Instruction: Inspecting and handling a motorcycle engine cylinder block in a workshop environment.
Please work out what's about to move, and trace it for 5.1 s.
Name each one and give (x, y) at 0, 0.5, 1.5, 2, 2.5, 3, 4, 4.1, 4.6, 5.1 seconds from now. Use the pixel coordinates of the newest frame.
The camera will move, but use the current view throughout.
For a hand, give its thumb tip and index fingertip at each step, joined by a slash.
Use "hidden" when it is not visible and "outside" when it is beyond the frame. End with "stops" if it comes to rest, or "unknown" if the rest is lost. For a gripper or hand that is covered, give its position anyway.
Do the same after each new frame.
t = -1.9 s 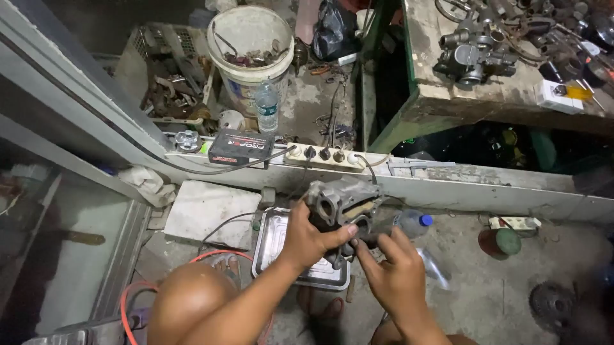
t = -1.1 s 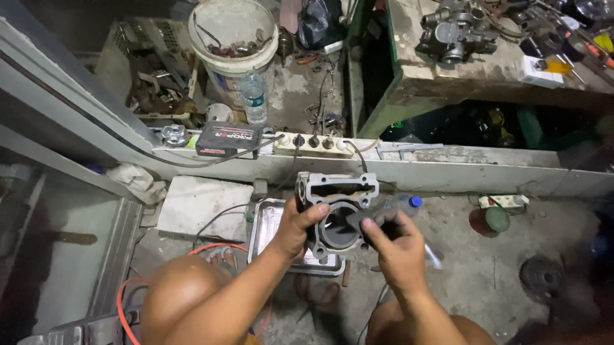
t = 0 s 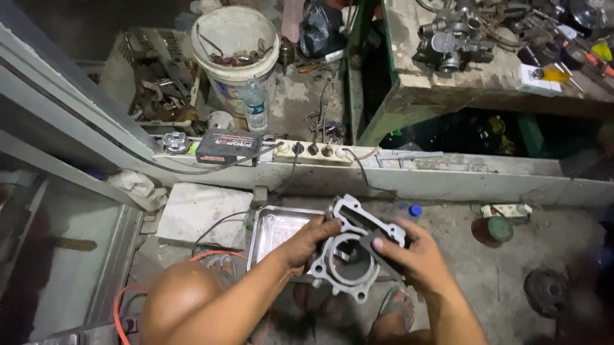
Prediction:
silver engine cylinder block: (354, 249) (363, 269) (354, 267) (357, 261) (355, 256) (358, 256) (356, 244) (354, 240) (351, 223) (342, 223)
dark gray sandpaper piece: (376, 242) (370, 252) (365, 249) (357, 245) (360, 233) (366, 233) (366, 221) (368, 220) (376, 213) (384, 216)
left hand: (342, 224)/(354, 227) (359, 229)/(363, 255) (361, 210)/(352, 234) (365, 207)/(350, 236) (355, 203)/(348, 234) (362, 203)/(352, 233) (348, 191)/(355, 215) (337, 187)/(354, 208) (323, 182)/(325, 184) (317, 177)/(320, 180)
right hand: (375, 245)/(375, 220) (369, 243)/(368, 229) (353, 244)/(364, 240) (361, 241)/(372, 231) (355, 230)/(361, 230) (357, 228)/(361, 228) (363, 226)/(365, 210) (373, 222)/(370, 206) (377, 220)/(373, 205) (382, 225)/(379, 215)

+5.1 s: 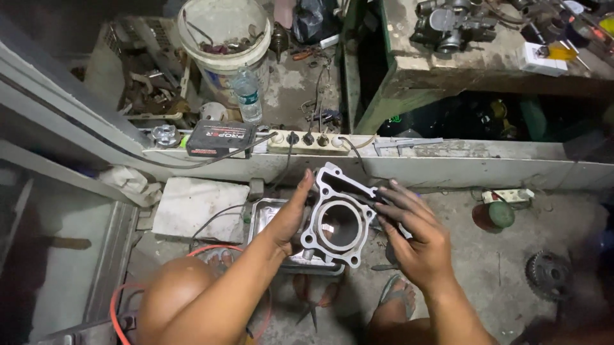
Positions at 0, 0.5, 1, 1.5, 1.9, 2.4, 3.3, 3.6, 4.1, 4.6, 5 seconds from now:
silver engine cylinder block: (338, 218) (337, 211) (341, 213) (341, 211) (339, 214) (342, 212) (349, 213) (352, 217) (345, 218) (342, 223) (340, 224)
dark gray sandpaper piece: (381, 210) (352, 209) (362, 209) (360, 214) (359, 210) (361, 214) (371, 202) (375, 209) (364, 204) (365, 211) (367, 210)
left hand: (309, 171)/(314, 173) (298, 172)/(307, 173) (298, 181)/(307, 176) (294, 178)/(307, 182) (300, 176)/(314, 179) (295, 181)/(313, 184) (307, 179)/(339, 183) (314, 180)/(345, 183) (327, 180)/(342, 189) (325, 192)/(335, 199) (328, 195)/(341, 187)
right hand: (378, 219)/(375, 209) (364, 240)/(362, 232) (369, 223)/(378, 221) (367, 227)/(369, 204) (362, 217)/(363, 204) (365, 226)/(366, 204) (371, 209)/(373, 190) (371, 210)/(372, 198) (364, 204)/(367, 205) (366, 216)/(372, 202) (367, 216)/(372, 193)

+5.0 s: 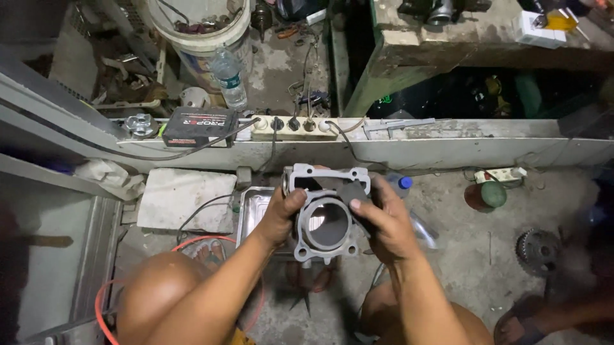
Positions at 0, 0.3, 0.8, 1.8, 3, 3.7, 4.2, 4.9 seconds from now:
silver engine cylinder block: (325, 213) (329, 220) (338, 230) (335, 226) (332, 208) (331, 199) (334, 204) (335, 223)
dark gray sandpaper piece: (353, 196) (351, 203) (360, 213) (346, 199) (365, 196) (378, 199) (359, 189) (357, 213)
left hand: (310, 183)/(325, 174) (323, 204)/(335, 176) (334, 207)/(344, 194) (326, 188)/(339, 204) (299, 186)/(324, 184) (313, 181)/(316, 194) (320, 187)/(324, 196) (330, 183)/(339, 198)
right hand: (353, 203)/(359, 179) (349, 208)/(354, 173) (349, 223)/(352, 190) (348, 208)/(354, 196) (362, 203)/(361, 177) (371, 184)/(374, 182) (353, 183)/(353, 190) (343, 211)/(349, 186)

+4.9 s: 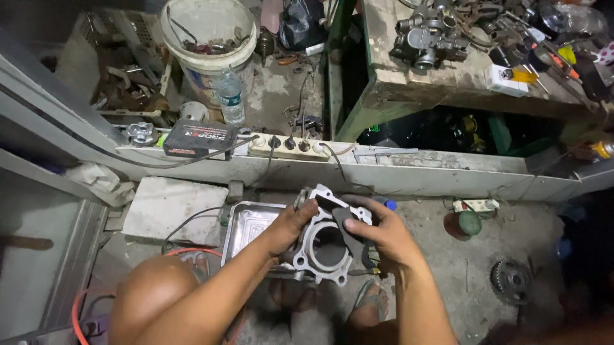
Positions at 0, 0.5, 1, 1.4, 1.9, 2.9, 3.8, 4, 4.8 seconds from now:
silver engine cylinder block: (328, 235) (331, 245) (329, 245) (329, 251) (326, 259) (324, 250) (324, 243) (328, 245) (324, 241)
dark gray sandpaper piece: (348, 227) (338, 226) (341, 227) (341, 229) (347, 247) (335, 231) (346, 235) (337, 225) (334, 219)
left hand: (326, 197)/(332, 213) (338, 209)/(337, 220) (325, 205)/(327, 217) (341, 212)/(333, 228) (330, 216)/(326, 228) (330, 213)/(332, 223) (327, 202)/(336, 226) (336, 210)/(336, 219) (324, 209)/(323, 217)
right hand: (337, 224)/(342, 202) (329, 226)/(338, 220) (344, 228)/(352, 219) (340, 230)/(349, 225) (333, 248)/(338, 230) (324, 233)/(333, 218) (339, 246)/(345, 218) (329, 226)/(337, 210) (332, 221)/(337, 211)

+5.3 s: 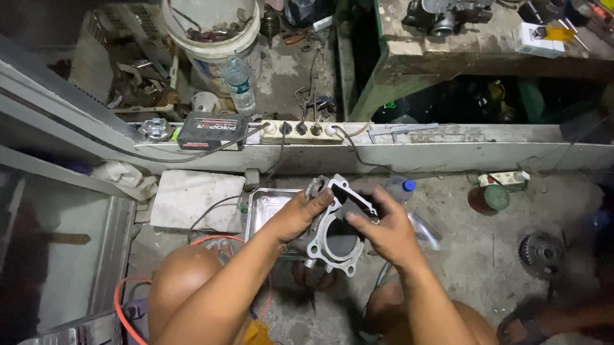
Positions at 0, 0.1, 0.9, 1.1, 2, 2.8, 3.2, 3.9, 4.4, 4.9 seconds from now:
silver engine cylinder block: (338, 225) (337, 225) (345, 219) (343, 221) (336, 222) (343, 230) (342, 231) (345, 238) (340, 242) (324, 236)
dark gray sandpaper piece: (349, 211) (349, 209) (363, 216) (364, 219) (364, 210) (388, 201) (387, 201) (389, 217) (402, 207) (408, 206)
left hand: (333, 191)/(334, 196) (334, 188)/(336, 194) (327, 190)/(330, 210) (356, 192)/(353, 211) (295, 188)/(339, 179) (318, 198)/(359, 188) (320, 200)/(349, 191) (335, 208)/(361, 201) (305, 206)/(357, 197) (293, 172)/(346, 189)
right hand: (345, 216)/(351, 191) (341, 215)/(347, 195) (350, 210)/(363, 187) (350, 217)/(360, 187) (365, 211)/(378, 199) (386, 203)/(392, 195) (378, 205)/(379, 199) (380, 221)/(386, 211) (391, 215)/(390, 204) (405, 197)/(411, 176)

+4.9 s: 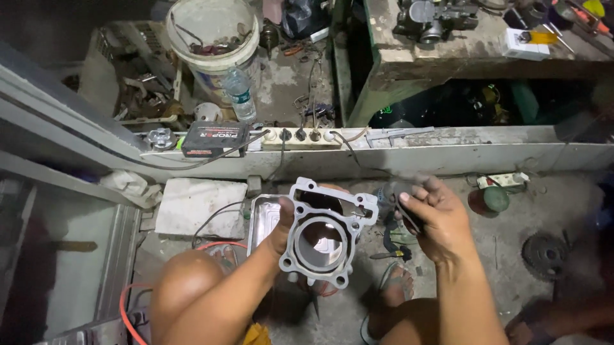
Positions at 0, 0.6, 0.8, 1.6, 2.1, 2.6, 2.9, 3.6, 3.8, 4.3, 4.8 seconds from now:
silver engine cylinder block: (324, 232) (331, 212) (336, 219) (324, 220) (318, 218) (323, 219) (335, 220) (326, 208) (325, 209) (320, 198) (305, 202)
dark gray sandpaper piece: (405, 203) (360, 239) (362, 221) (409, 220) (387, 218) (370, 241) (372, 241) (375, 256) (365, 268) (385, 218) (365, 212)
left hand: (293, 171)/(344, 187) (299, 189)/(328, 185) (309, 196)/(306, 212) (282, 189)/(338, 188) (280, 189)/(339, 187) (281, 190)/(340, 188) (291, 193)/(344, 191) (320, 200)/(317, 178) (333, 213)/(315, 180) (282, 173)/(319, 171) (272, 181)/(322, 182)
right hand: (402, 194)/(408, 175) (348, 246)/(354, 245) (358, 227)/(365, 226) (410, 202)/(420, 211) (398, 218)/(397, 206) (379, 240)/(366, 236) (375, 238)/(364, 233) (369, 268)/(342, 226) (355, 284)/(339, 237) (398, 217)/(394, 202) (379, 220)/(378, 209)

